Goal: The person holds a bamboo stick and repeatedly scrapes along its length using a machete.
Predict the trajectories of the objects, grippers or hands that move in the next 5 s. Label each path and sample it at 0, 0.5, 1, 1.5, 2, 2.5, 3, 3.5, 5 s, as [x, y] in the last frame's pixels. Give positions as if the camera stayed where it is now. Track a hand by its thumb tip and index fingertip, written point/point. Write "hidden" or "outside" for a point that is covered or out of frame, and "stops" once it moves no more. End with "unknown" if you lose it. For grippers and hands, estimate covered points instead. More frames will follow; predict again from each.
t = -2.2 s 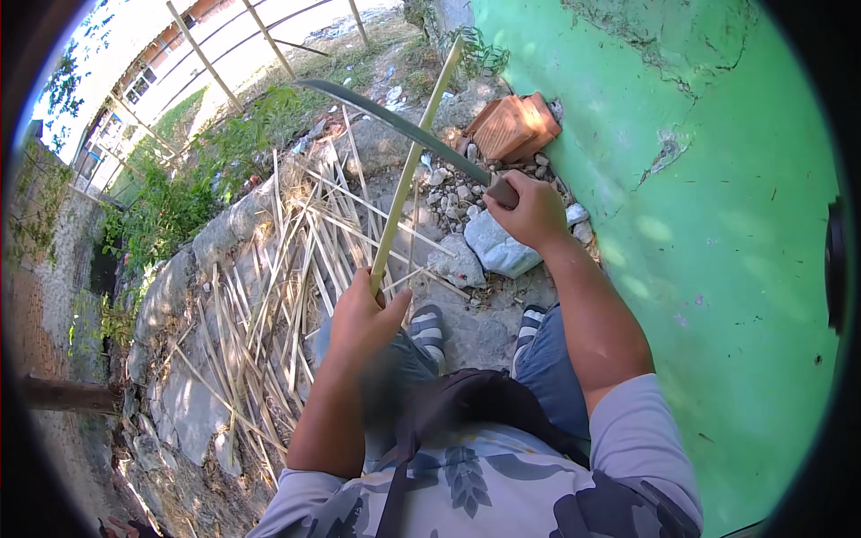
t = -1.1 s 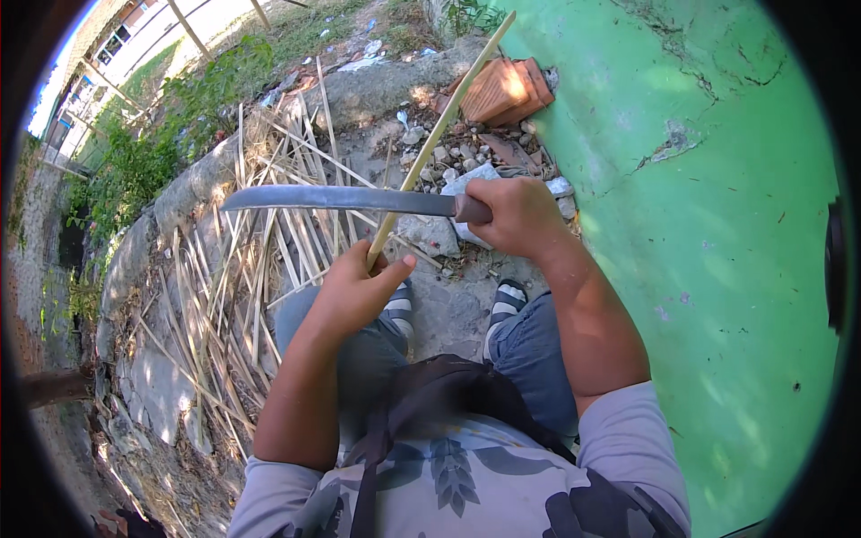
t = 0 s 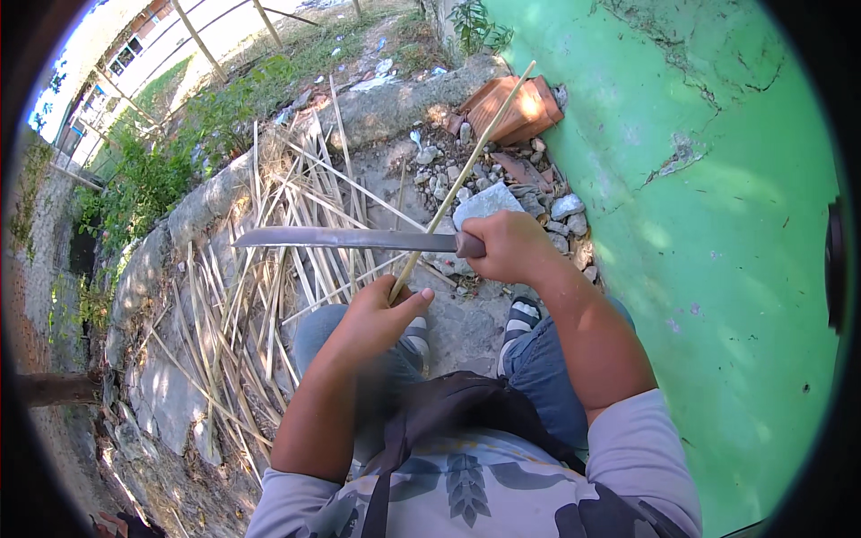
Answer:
machete: [366, 239] [368, 236] [364, 225] [371, 227] [395, 194] [376, 219] [404, 174] [390, 201] [413, 175]
left hand: [431, 294]/[406, 305] [435, 275]/[406, 286] [441, 287]/[408, 291] stops
right hand: [473, 251]/[478, 242] [477, 247]/[482, 237] [475, 243]/[480, 235] [480, 247]/[486, 238] [492, 234]/[493, 228] [493, 238]/[491, 229] [499, 229]/[496, 220] [505, 228]/[506, 223] [515, 228]/[517, 220]

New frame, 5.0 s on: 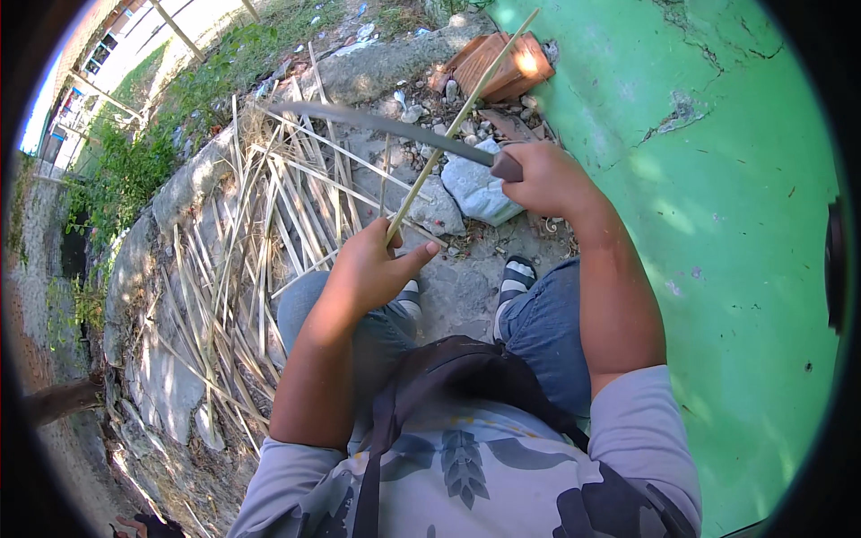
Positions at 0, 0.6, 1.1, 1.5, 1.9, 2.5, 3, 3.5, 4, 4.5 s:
machete: [401, 129] [392, 170] [416, 141] [403, 148] [405, 207] [415, 152] [379, 218] [379, 227] [395, 179] [373, 216]
bamboo stick: [452, 132] [463, 131] [463, 144] [453, 142] [464, 154] [457, 148] [451, 152] [455, 155] stops
left hand: [438, 251]/[394, 252] [440, 255]/[396, 253] [435, 258]/[392, 256] [418, 265]/[391, 271] [426, 275]/[392, 278] stops
right hand: [513, 183]/[514, 174] [512, 192]/[517, 181] [505, 183]/[510, 171] [490, 175]/[504, 168] [518, 216]/[523, 201] [510, 205]/[515, 198] [497, 230]/[500, 218] [494, 229]/[498, 217] [500, 220]/[502, 210] [492, 229]/[492, 219]

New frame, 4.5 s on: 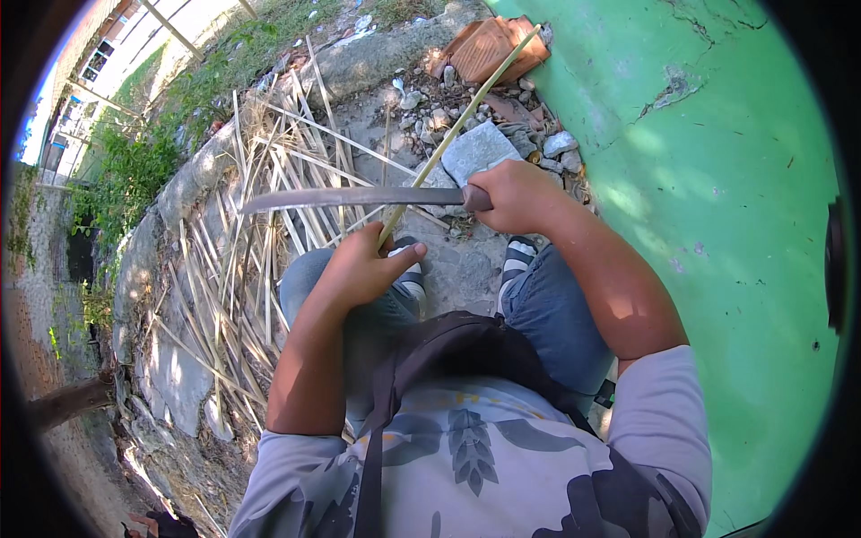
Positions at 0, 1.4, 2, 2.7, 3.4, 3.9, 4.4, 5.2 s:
machete: [369, 195] [378, 177] [377, 187] [380, 171] [391, 155] [398, 143] [403, 140] [408, 113]
right hand: [486, 203]/[486, 194] [492, 200]/[492, 192] [491, 197]/[488, 190] [487, 204]/[488, 197] [492, 196]/[490, 188] [495, 193]/[492, 185] [505, 189]/[502, 181] [504, 178]/[506, 171]

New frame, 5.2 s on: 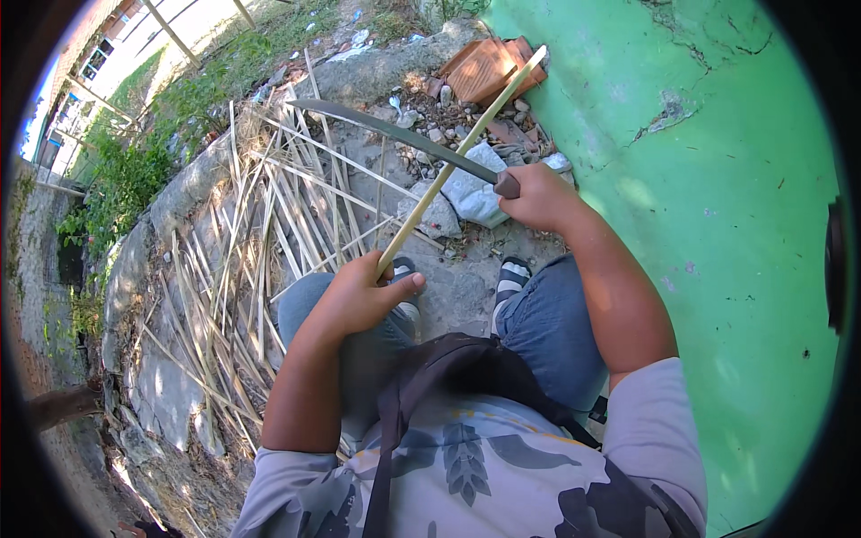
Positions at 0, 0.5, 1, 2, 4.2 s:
machete: [406, 137] [391, 191] [380, 214] [417, 71] [368, 209]
bamboo stick: [455, 160] [462, 165] [465, 172] [421, 165] [400, 207]
left hand: [423, 283]/[385, 284] [423, 286]/[386, 285] [422, 288]/[384, 290] [388, 337]/[368, 341] [391, 311]/[382, 312]
right hand: [501, 204]/[502, 196] [502, 215]/[501, 205] [498, 219]/[496, 210] [521, 200]/[542, 190] [474, 241]/[475, 227]

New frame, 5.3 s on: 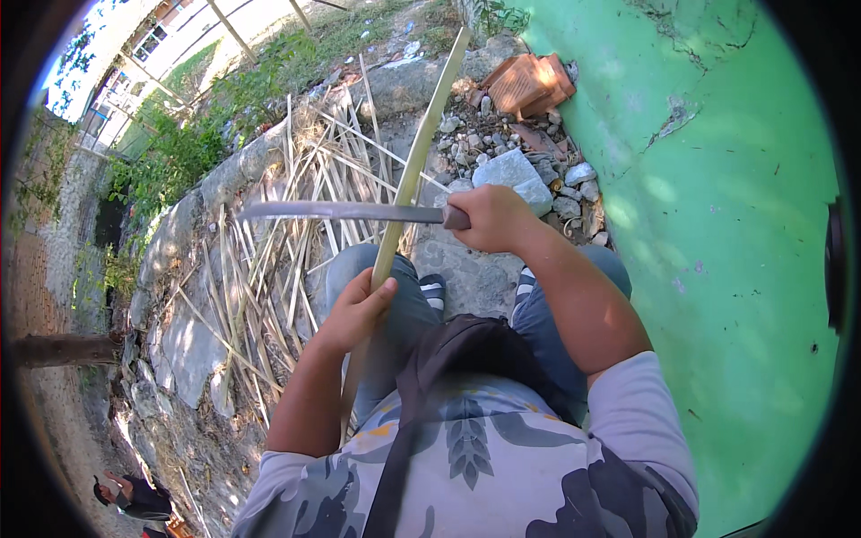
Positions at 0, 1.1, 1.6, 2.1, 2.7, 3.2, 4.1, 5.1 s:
machete: [358, 211] [380, 177] [362, 183] [366, 191] [354, 254] [355, 205] [399, 130] [388, 128]
bamboo stick: [405, 195] [416, 192] [399, 193] [404, 200] [407, 201] [402, 189] [409, 194] [395, 180]
left hand: [392, 279]/[391, 293] [422, 286]/[403, 279] [410, 288]/[393, 282] [410, 291]/[393, 283] [407, 296]/[390, 286] [398, 294]/[384, 286] [401, 291]/[388, 280] [377, 263]/[383, 281]
right hand: [458, 226]/[463, 214] [474, 214]/[476, 205] [458, 219]/[460, 211] [457, 219]/[460, 210] [449, 241]/[451, 230] [451, 219]/[455, 208] [465, 201]/[473, 194] [465, 192]/[474, 180]

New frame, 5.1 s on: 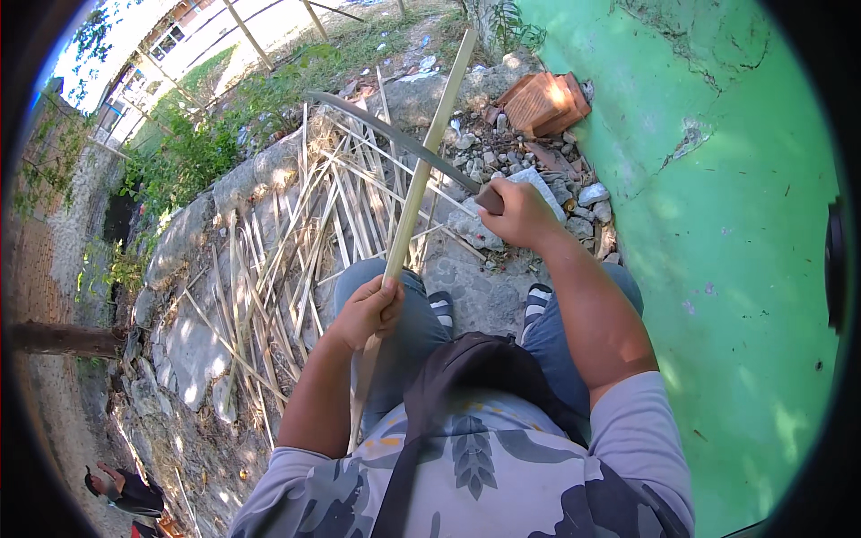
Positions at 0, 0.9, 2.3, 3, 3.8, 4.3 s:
machete: [409, 144] [417, 219] [401, 198] [410, 180] [432, 148] [435, 143]
bamboo stick: [414, 196] [440, 216] [458, 202] stops
left hand: [393, 279]/[398, 297] [431, 266]/[429, 272] [448, 286]/[434, 285] [444, 290]/[433, 287] [441, 295]/[430, 289] [439, 297]/[428, 291]
right hand: [483, 211]/[492, 199] [498, 247]/[507, 232] [487, 229]/[493, 222] [493, 220]/[500, 214] [500, 211]/[505, 206] [502, 208]/[508, 204]

